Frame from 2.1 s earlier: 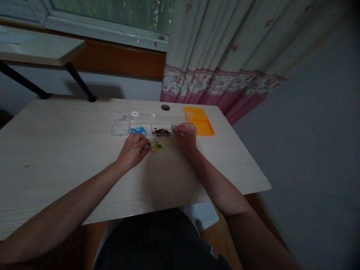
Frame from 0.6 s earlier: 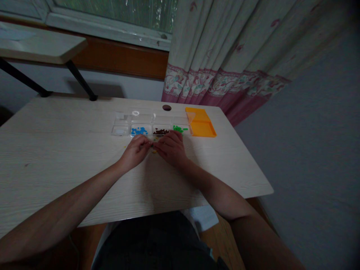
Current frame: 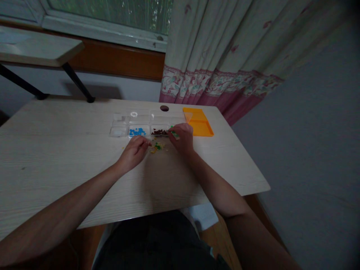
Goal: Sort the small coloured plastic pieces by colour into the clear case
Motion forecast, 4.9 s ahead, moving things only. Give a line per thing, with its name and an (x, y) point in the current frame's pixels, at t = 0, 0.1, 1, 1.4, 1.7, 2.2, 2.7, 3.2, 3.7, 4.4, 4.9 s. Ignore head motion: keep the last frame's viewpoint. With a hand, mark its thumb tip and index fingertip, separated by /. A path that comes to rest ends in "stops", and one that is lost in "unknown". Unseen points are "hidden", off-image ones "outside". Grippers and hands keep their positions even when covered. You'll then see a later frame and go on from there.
small green plastic piece: hidden hidden hidden (154, 147) (154, 147) (153, 147) (150, 146) (147, 141) (150, 143) (155, 140) (177, 129)
left hand: (147, 142)/(150, 146) (148, 143)/(150, 145) (152, 153)/(158, 146) (151, 152)/(154, 146) (148, 149)/(153, 146) (151, 151)/(154, 149) (150, 146)/(149, 146) (146, 141)/(146, 143) (148, 140)/(147, 145) (149, 143)/(152, 144) (148, 142)/(152, 144)
right hand: (168, 132)/(168, 132) (174, 129)/(176, 130) (171, 130)/(171, 132) (171, 130)/(171, 132) (170, 130)/(170, 132) (170, 130)/(169, 132) (170, 130)/(169, 132) (158, 140)/(157, 140) (152, 146)/(149, 144) (159, 140)/(158, 140) (178, 128)/(178, 129)

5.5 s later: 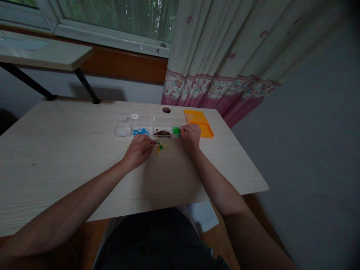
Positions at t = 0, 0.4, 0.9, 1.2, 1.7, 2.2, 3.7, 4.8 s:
small green plastic piece: hidden hidden hidden (158, 144) (158, 145) (158, 144) (156, 141) (179, 129)
left hand: (153, 145)/(157, 144) (154, 144)/(158, 140) (157, 144)/(158, 143) (156, 145)/(158, 144) (157, 147)/(158, 145) (157, 147)/(157, 145) (156, 139)/(156, 136) (151, 138)/(153, 136)
right hand: (181, 128)/(180, 129) (178, 128)/(177, 130) (176, 129)/(176, 131) (175, 130)/(175, 132) (175, 130)/(174, 132) (174, 131)/(173, 133) (160, 145)/(156, 141) (181, 128)/(180, 129)

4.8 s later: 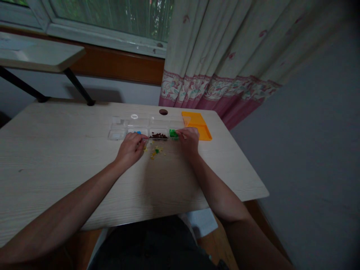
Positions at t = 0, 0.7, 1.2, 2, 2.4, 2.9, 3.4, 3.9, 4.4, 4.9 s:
small green plastic piece: hidden hidden hidden (150, 149) (151, 147) (152, 146) (152, 147) (176, 132) hidden hidden
left hand: (145, 141)/(148, 139) (148, 146)/(150, 141) (149, 148)/(151, 146) (149, 149)/(148, 149) (151, 146)/(149, 148) (150, 145)/(149, 151) (151, 145)/(148, 154) (149, 144)/(151, 146) (151, 148)/(153, 147) (154, 155)/(157, 150)
right hand: (178, 131)/(176, 132) (178, 131)/(177, 132) (177, 131)/(176, 133) (176, 131)/(175, 133) (172, 134)/(171, 135) (154, 150)/(152, 150) (153, 151)/(152, 153) (175, 132)/(174, 133) stops

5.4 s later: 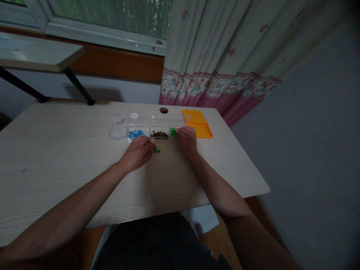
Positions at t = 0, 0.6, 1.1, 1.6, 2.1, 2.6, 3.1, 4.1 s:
left hand: (151, 151)/(156, 149) (153, 152)/(157, 150) (154, 152)/(154, 150) (152, 150)/(153, 149) (151, 146)/(151, 147) (151, 143)/(149, 150) (152, 144)/(150, 152) (151, 147)/(154, 146)
right hand: (176, 130)/(175, 132) (176, 129)/(175, 132) (176, 129)/(174, 132) (176, 129)/(174, 132) (174, 130)/(172, 133) (155, 148)/(153, 146) (155, 149)/(154, 149) (179, 128)/(177, 129)

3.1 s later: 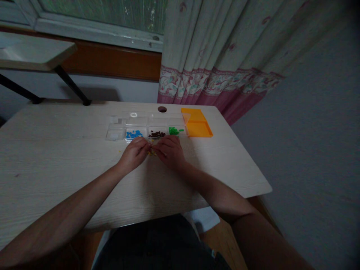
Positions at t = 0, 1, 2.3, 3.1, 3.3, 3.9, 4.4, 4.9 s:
small green plastic piece: hidden hidden (150, 143) (152, 147) (153, 147) (177, 129) hidden hidden
left hand: (150, 145)/(149, 152) (150, 148)/(152, 147) (149, 142)/(148, 146) (151, 145)/(150, 151) (151, 145)/(150, 151) (151, 146)/(153, 148) (154, 155)/(158, 149) (153, 154)/(154, 153)
right hand: (153, 149)/(152, 149) (178, 128)/(176, 128) (161, 143)/(157, 140) (155, 150)/(153, 149) (154, 151)/(153, 151) (180, 128)/(179, 129) stops

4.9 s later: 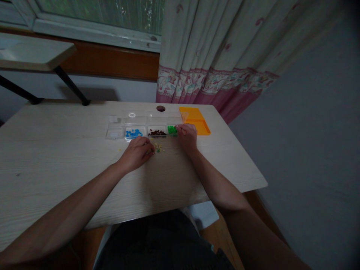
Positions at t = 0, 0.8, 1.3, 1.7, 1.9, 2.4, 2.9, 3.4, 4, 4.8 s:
small green plastic piece: (154, 150) (150, 142) (151, 145) (161, 138) (172, 129) hidden hidden hidden hidden hidden
small green plastic piece: hidden hidden hidden (158, 150) (158, 150) (158, 150) (158, 150) (158, 150) (156, 150) (150, 142)
left hand: (153, 153)/(154, 151) (148, 142)/(148, 137) (151, 143)/(152, 141) (150, 143)/(152, 140) (149, 144)/(152, 140) (149, 144)/(152, 140) (156, 157)/(160, 148) (157, 156)/(158, 150) (155, 153)/(156, 151) (148, 141)/(147, 146)
right hand: (177, 126)/(176, 128) (155, 147)/(151, 143) (153, 149)/(151, 149) (161, 139)/(159, 140) (171, 129)/(171, 130) (179, 126)/(177, 125) (179, 125)/(177, 125) (177, 126)/(176, 126) (176, 126)/(175, 127) (153, 148)/(150, 146)

